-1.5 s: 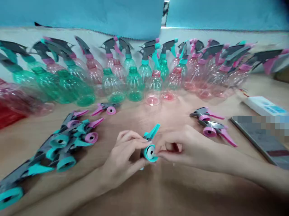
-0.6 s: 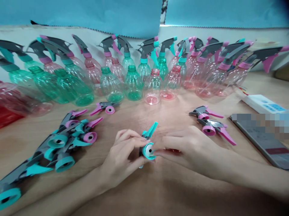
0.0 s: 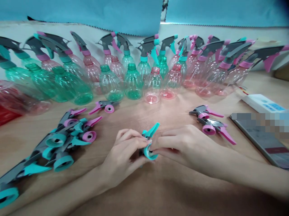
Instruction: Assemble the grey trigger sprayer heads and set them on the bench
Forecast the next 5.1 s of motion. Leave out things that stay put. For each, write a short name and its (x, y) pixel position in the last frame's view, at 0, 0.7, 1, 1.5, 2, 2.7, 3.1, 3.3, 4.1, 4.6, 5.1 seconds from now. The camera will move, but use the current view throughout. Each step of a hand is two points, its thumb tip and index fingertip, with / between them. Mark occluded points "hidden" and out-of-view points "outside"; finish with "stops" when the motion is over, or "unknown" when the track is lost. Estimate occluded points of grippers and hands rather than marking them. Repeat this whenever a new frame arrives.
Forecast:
grey sprayer head with teal collar: (148, 149) (148, 145) (150, 145) (147, 142) (144, 145) (147, 143) (148, 148) (151, 151) (165, 168) (183, 175) (214, 161)
left hand: (153, 155)/(152, 148) (152, 155)/(156, 140) (154, 155)/(160, 141) (151, 153)/(156, 138) (150, 154)/(151, 141) (149, 152)/(153, 139) (149, 158)/(145, 151) (147, 160)/(147, 153) (159, 167)/(158, 160) (163, 179)/(169, 160) (143, 147)/(148, 141)
right hand: (155, 151)/(153, 155) (159, 149)/(155, 153) (161, 150)/(157, 154) (160, 146)/(158, 154) (156, 153)/(157, 158) (156, 153)/(150, 149) (148, 169)/(153, 154) (154, 164)/(149, 152) (167, 180)/(152, 162) (190, 166)/(175, 163) unknown

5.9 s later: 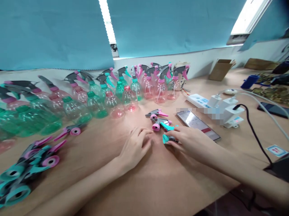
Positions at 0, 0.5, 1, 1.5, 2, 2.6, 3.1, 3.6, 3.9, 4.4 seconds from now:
grey sprayer head with teal collar: (171, 137) (161, 143) stops
grey sprayer head with pink collar: (71, 130) (71, 130) (71, 139) (62, 155) (86, 181) (66, 182) (69, 182) (75, 176) (78, 175) (81, 181)
left hand: (148, 140)/(153, 135) (87, 147)/(92, 144) (73, 135)/(83, 133) (65, 155)/(70, 148) (101, 178)/(93, 174) (86, 182)/(83, 165) (85, 182)/(87, 170) (90, 175)/(91, 158) (90, 172)/(89, 172) (90, 180)/(89, 184)
right hand: (170, 140)/(169, 140) (126, 134)/(129, 139) unknown

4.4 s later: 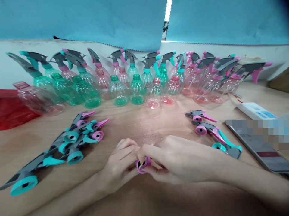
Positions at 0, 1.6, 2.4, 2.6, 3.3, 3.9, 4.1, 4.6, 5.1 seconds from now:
grey sprayer head with pink collar: (142, 164) (139, 156) (141, 161) (139, 158) (140, 160) (141, 164) (142, 166) (143, 165) (141, 167)
left hand: (147, 164)/(143, 167) (148, 165)/(149, 142) (150, 168)/(151, 144) (149, 167)/(150, 142) (148, 166)/(149, 142) (150, 169)/(151, 144) (150, 170)/(152, 145) (150, 171)/(152, 147) (148, 172)/(149, 157)
right hand: (149, 169)/(147, 165) (149, 162)/(151, 163) (149, 163)/(152, 172) (152, 164)/(148, 169) (149, 159)/(147, 162) (155, 163)/(149, 167) (158, 163)/(152, 168) (160, 167)/(157, 173) (151, 165)/(159, 172)

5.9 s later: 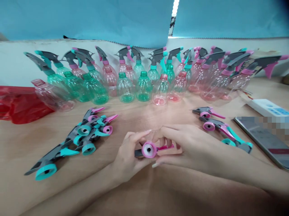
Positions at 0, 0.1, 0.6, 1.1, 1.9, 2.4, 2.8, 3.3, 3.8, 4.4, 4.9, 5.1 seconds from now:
grey sprayer head with pink collar: (148, 151) (148, 152) (149, 161) (231, 111) (219, 121) stops
grey sprayer head with teal collar: (87, 129) (87, 129) (87, 129) (87, 129) (87, 129) (87, 129) (86, 135) (88, 132) (146, 148) (170, 149) (170, 152) (170, 153)
left hand: (159, 158)/(150, 132) (160, 161)/(149, 134) (160, 169)/(154, 139) (186, 158)/(191, 138) (194, 154)/(197, 146) (132, 176)/(139, 174) (106, 170)/(112, 168) (81, 160)/(72, 153) (157, 156)/(148, 145) (177, 156)/(170, 146) (180, 162)/(171, 152) (180, 163)/(172, 151)
right hand: (158, 163)/(159, 148) (154, 167)/(156, 148) (156, 167)/(151, 160) (237, 117)/(236, 111) (197, 140)/(189, 139) (112, 133)/(108, 128) (83, 144)/(75, 132) (80, 145)/(81, 127) (148, 162)/(152, 149) (178, 144)/(185, 158) (179, 151)/(185, 159) (177, 150)/(181, 149)

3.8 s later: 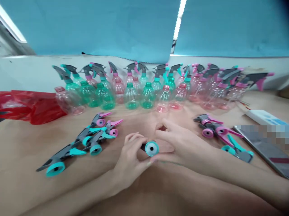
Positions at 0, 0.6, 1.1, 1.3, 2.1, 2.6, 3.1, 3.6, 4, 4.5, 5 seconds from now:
grey sprayer head with teal collar: (150, 148) (173, 149) (172, 152) (172, 154) (169, 148) (168, 147) (166, 147) (167, 148) (166, 147) (168, 151) (169, 149)
left hand: (160, 156)/(152, 146) (178, 156)/(172, 149) (181, 161)/(173, 154) (181, 162)/(175, 153) (175, 149)/(167, 152) (176, 150)/(168, 150) (174, 149)/(166, 148) (172, 146)/(167, 148) (172, 146)/(168, 147) (177, 156)/(170, 147) (177, 158)/(172, 147)
right hand: (152, 160)/(156, 148) (179, 144)/(186, 156) (180, 151)/(186, 158) (179, 151)/(183, 149) (180, 149)/(182, 147) (178, 148)/(177, 143) (173, 148)/(173, 143) (179, 145)/(175, 148) (176, 141)/(170, 147) (183, 136)/(179, 136) (180, 145)/(184, 145)

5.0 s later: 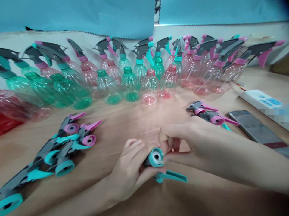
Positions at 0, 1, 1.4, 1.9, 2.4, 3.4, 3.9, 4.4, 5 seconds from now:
grey sprayer head with teal collar: (156, 161) (154, 162) (154, 162) (154, 163) (154, 163) (157, 167) (154, 161) (157, 169) (154, 164)
left hand: (166, 173)/(160, 155) (164, 170)/(157, 155) (160, 168)/(154, 158) (160, 164)/(156, 156) (160, 165)/(159, 151) (167, 174)/(157, 155) (164, 168)/(156, 152) (167, 179)/(159, 155) (164, 174)/(157, 156)
right hand: (169, 157)/(173, 157) (163, 163)/(164, 153) (167, 167)/(164, 158) (166, 154)/(163, 156) (174, 159)/(166, 174) (165, 170)/(164, 155) (156, 159)/(162, 149) (163, 165)/(164, 150) (166, 159)/(167, 168)

